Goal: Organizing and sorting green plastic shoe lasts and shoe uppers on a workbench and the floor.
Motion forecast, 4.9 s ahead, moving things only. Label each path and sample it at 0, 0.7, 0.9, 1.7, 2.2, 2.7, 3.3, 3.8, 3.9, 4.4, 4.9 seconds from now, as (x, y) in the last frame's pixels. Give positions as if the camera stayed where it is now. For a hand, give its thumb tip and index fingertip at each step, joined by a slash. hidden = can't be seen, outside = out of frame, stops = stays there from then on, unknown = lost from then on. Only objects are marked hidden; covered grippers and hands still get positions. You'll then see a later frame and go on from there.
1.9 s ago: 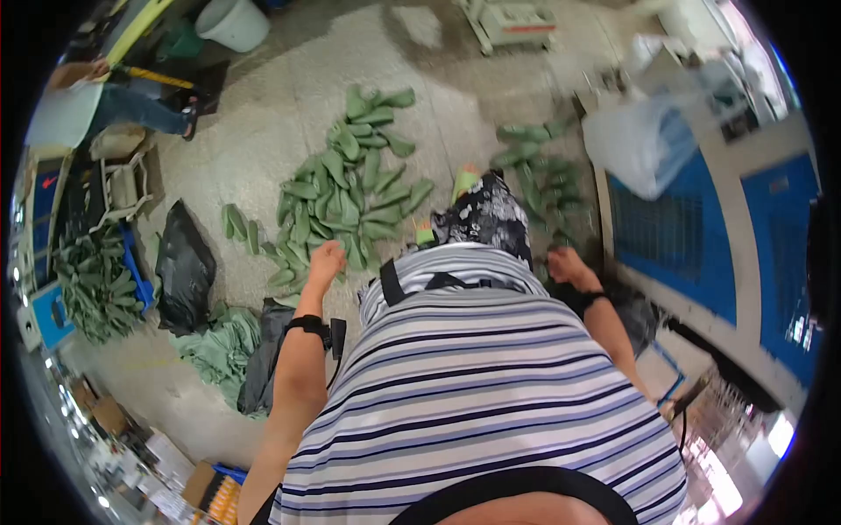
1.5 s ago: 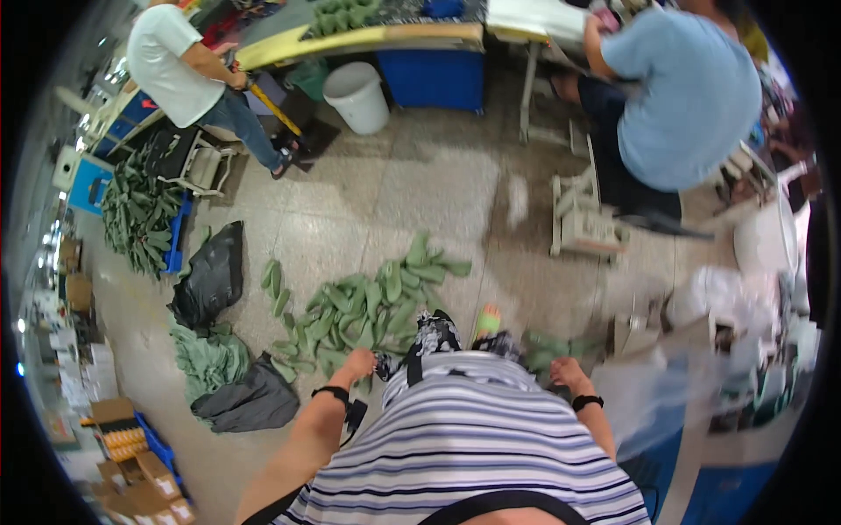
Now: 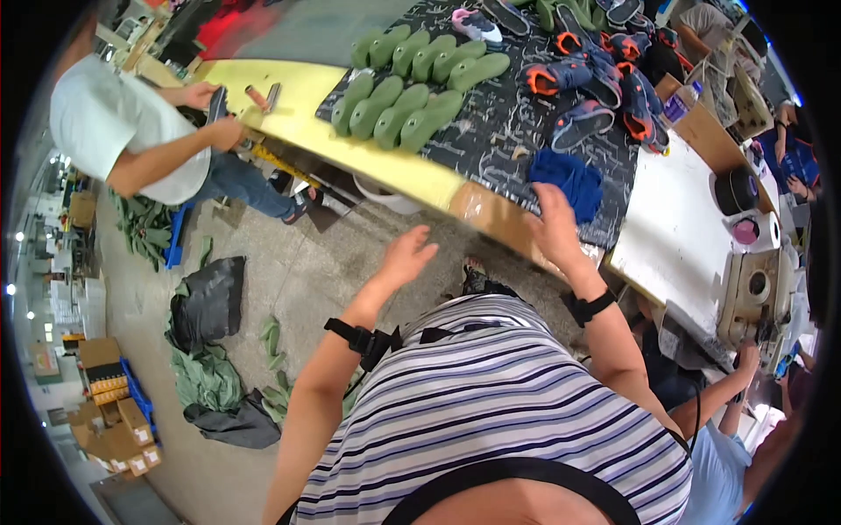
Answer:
bunch of green shoe lasts: (394, 114) (394, 114) (394, 114) (340, 107) (309, 91) stops
bunch of green shoe lasts: (451, 62) (451, 62) (451, 62) (451, 62) (451, 62) (448, 58) (431, 97) (373, 100) (376, 100) (384, 95) (384, 95)
navy and orange shoe upper: (582, 126) (582, 126) (582, 126) (582, 126) (582, 126) (582, 126) (582, 126) (582, 126) (582, 126) (581, 127) (539, 67)
left hand: (437, 251)/(431, 236) (534, 221)/(553, 189) (452, 152)/(452, 133) (313, 115)/(305, 109) (301, 92)/(290, 81) (428, 71)/(416, 55) (405, 117)/(396, 107) (352, 126)/(341, 115) (351, 124)/(339, 109) (450, 144)/(452, 122) (461, 148)/(465, 131)
right hand: (532, 214)/(539, 189) (586, 190)/(588, 178) (560, 173)/(581, 150) (359, 142)/(368, 99) (348, 110)/(354, 80) (436, 68)/(460, 59) (433, 110)/(456, 88) (369, 115)/(396, 93) (371, 113)/(395, 92) (569, 129)/(599, 123) (508, 73)/(536, 66)

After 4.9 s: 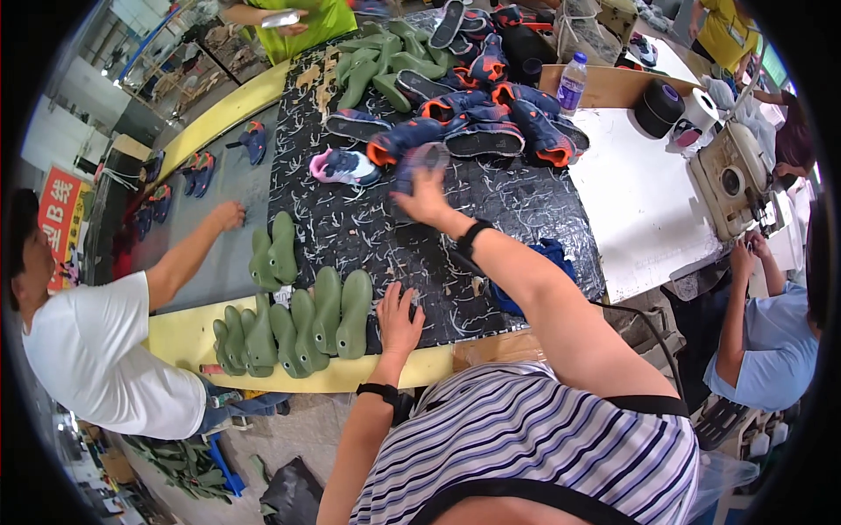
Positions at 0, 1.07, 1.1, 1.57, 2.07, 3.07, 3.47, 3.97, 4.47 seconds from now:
blue cloth: (547, 262) (547, 262) (547, 262) (547, 262) (547, 262) (547, 262) (547, 262) (522, 275) (524, 279)
navy and orange shoe upper: (420, 168) (379, 153) (379, 153) (364, 194) (308, 212) stops
bunch of navy and orange shoe uppers: (493, 134) (501, 145) (498, 143) (402, 170) (354, 173) stops
navy and orange shoe upper: (528, 98) (528, 98) (528, 98) (528, 98) (528, 98) (500, 115) (417, 183) stops
right hand: (400, 202)/(417, 170) (547, 129)/(564, 125) (544, 131)/(562, 128) (434, 163)/(456, 155) (437, 211)/(438, 191) (506, 133)/(517, 133) (440, 222)/(436, 183) (526, 285)/(537, 257) (531, 289)/(541, 263)

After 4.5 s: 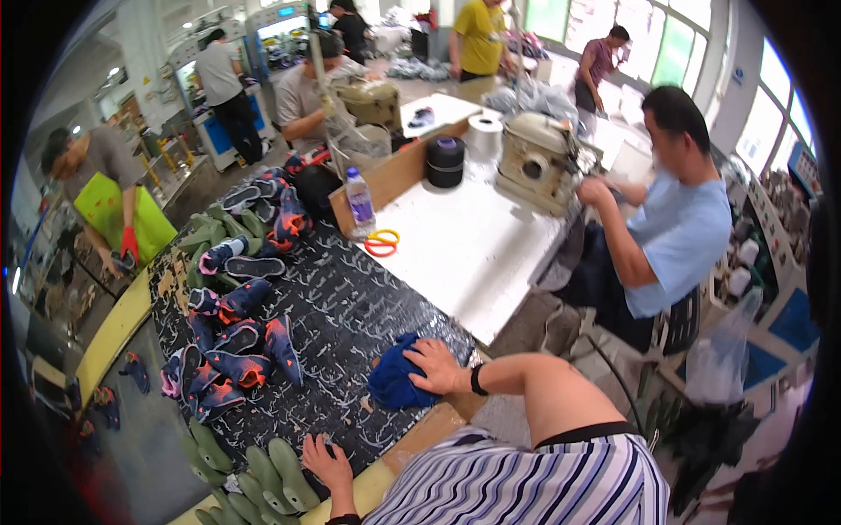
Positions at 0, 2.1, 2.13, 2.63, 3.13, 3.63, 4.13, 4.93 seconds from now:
blue cloth: (397, 374) (404, 377) (404, 376) (402, 375) (400, 374) (383, 402) stops
green shoe last: (196, 459) (196, 459) (196, 459) (196, 459) (196, 459) (196, 459) (199, 470) (305, 449)
green shoe last: (212, 446) (212, 446) (212, 446) (212, 446) (212, 446) (212, 446) (207, 449) (301, 422)
navy and orange shoe upper: (282, 349) (268, 338) (265, 338) (241, 370) stops
left hand: (334, 448)/(320, 439) (297, 368)/(292, 352) (291, 371)/(288, 355) (294, 404)/(287, 393) (369, 478)/(361, 471) (231, 487)/(219, 484) (214, 471)/(206, 475) (331, 461)/(316, 466)
right hand: (413, 376)/(407, 353) (422, 371)/(413, 354) (422, 371)/(413, 354) (423, 370)/(412, 352) (418, 360)/(407, 345) (292, 445)/(278, 431) (217, 463)/(212, 439) (321, 434)/(300, 406)

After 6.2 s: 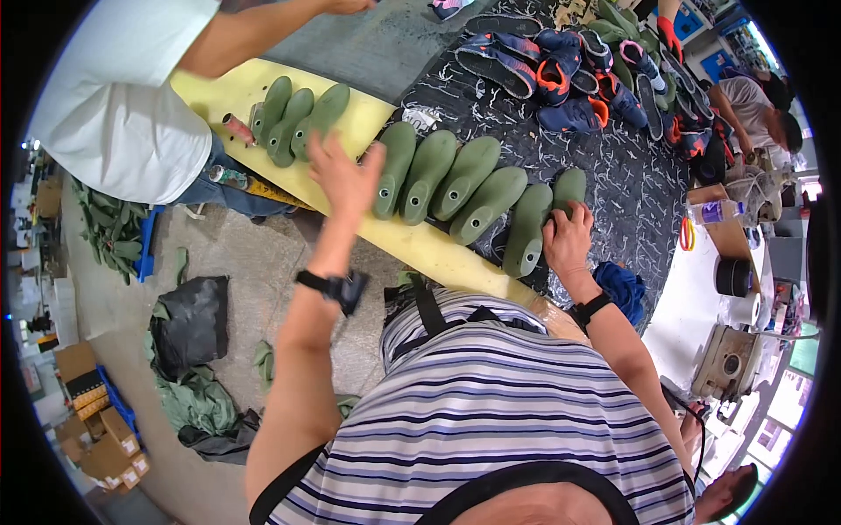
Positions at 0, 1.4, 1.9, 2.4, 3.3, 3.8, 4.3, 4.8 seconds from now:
bunch of green shoe lasts: (447, 181) (456, 167) (408, 153) (391, 185) hidden hidden hidden hidden
green shoe last: (528, 228) (490, 216) (435, 197) (435, 197) hidden hidden hidden hidden
green shoe last: (569, 194) (540, 198) (490, 192) (477, 211) hidden hidden hidden hidden
left hand: (378, 151)/(342, 138) (455, 209)/(439, 188) (396, 189)/(377, 163) (408, 453)/(403, 455) (426, 420)/(435, 418) (374, 400)/(377, 395) (394, 404)/(397, 398) (346, 397)/(344, 398)
right hand: (552, 222)/(556, 214) (505, 237)/(516, 206) (481, 227)/(492, 193) (466, 307)/(458, 299) (380, 373)/(372, 365) (375, 413)/(378, 403) (346, 409)/(344, 406) (327, 409)/(320, 410)

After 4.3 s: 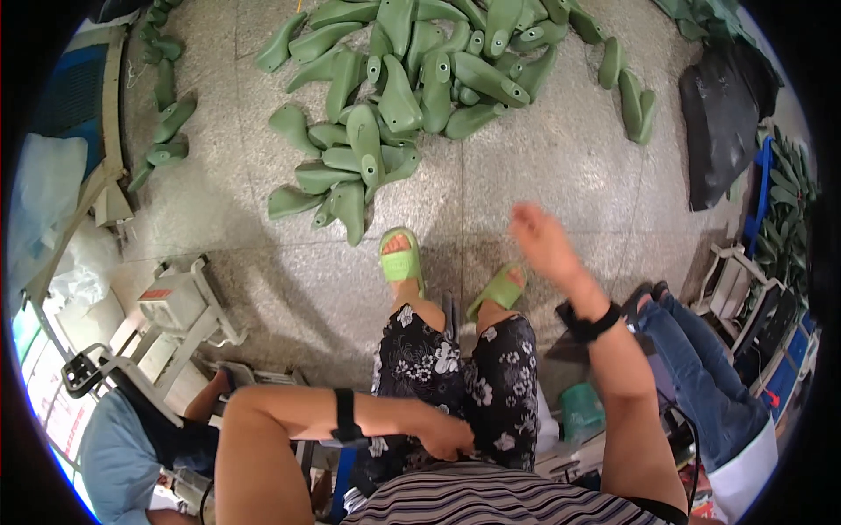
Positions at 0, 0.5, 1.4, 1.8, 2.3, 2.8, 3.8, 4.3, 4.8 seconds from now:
green shoe last: (489, 79) (494, 82) (545, 153) (545, 154) (581, 178) (586, 192) stops
green shoe last: (473, 119) (473, 119) (473, 119) (506, 162) (559, 182) (572, 180) stops
green shoe last: (435, 92) (435, 92) (435, 92) (475, 128) (497, 130) (477, 139) (491, 144) (542, 170) (534, 165)
green shoe last: (536, 72) (536, 72) (536, 72) (536, 72) (536, 72) (536, 72) (519, 154) (567, 167) (562, 162)
left hand: (457, 455)/(456, 451) (489, 146)/(490, 135) (529, 188)/(535, 185) (465, 140)/(481, 127) (470, 135)/(475, 127) (453, 172)/(452, 146) (486, 183)/(469, 150) (524, 203)/(531, 175) (413, 91)/(374, 81)
right hand: (512, 229)/(513, 216) (514, 95)/(526, 81) (552, 179)/(561, 165) (500, 188)/(518, 176) (561, 200)/(571, 199) (542, 143)/(556, 127) (524, 163)/(533, 150) (566, 185)/(574, 173) (471, 141)/(472, 119)

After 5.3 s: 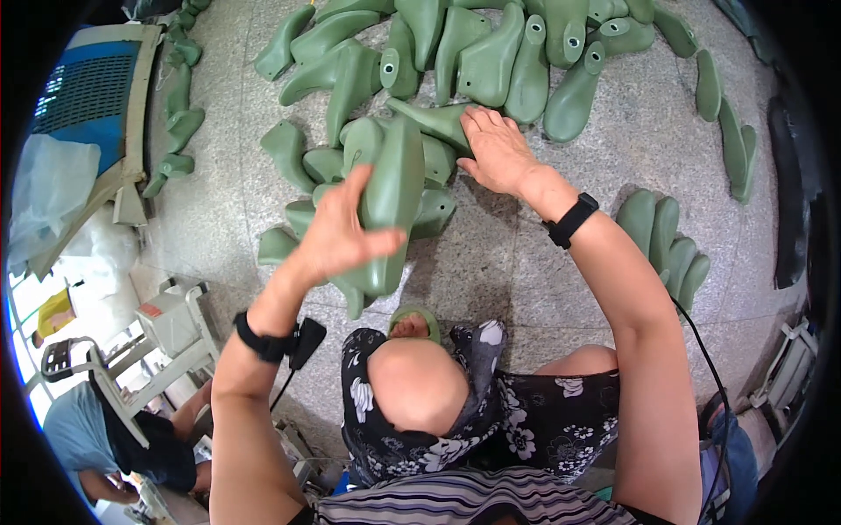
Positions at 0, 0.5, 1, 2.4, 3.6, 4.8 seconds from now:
green shoe last: (392, 197) (493, 229) (494, 224) (490, 223) (515, 211) (507, 220)
dark green shoe last: (574, 96) (574, 96) (575, 105) (629, 117) (628, 109) (628, 109)
green shoe last: (707, 85) (707, 85) (707, 85) (707, 85) (702, 110) (563, 246)
left hand: (402, 236)/(383, 173) (479, 261)/(474, 226) (484, 258)/(473, 227) (484, 258)/(472, 224) (493, 229)/(497, 193) (523, 284)/(544, 260)
right hand: (470, 158)/(468, 115) (542, 100)/(544, 77) (594, 78)/(603, 45) (645, 133)/(666, 122) (706, 142)/(696, 134) (584, 254)/(580, 230)

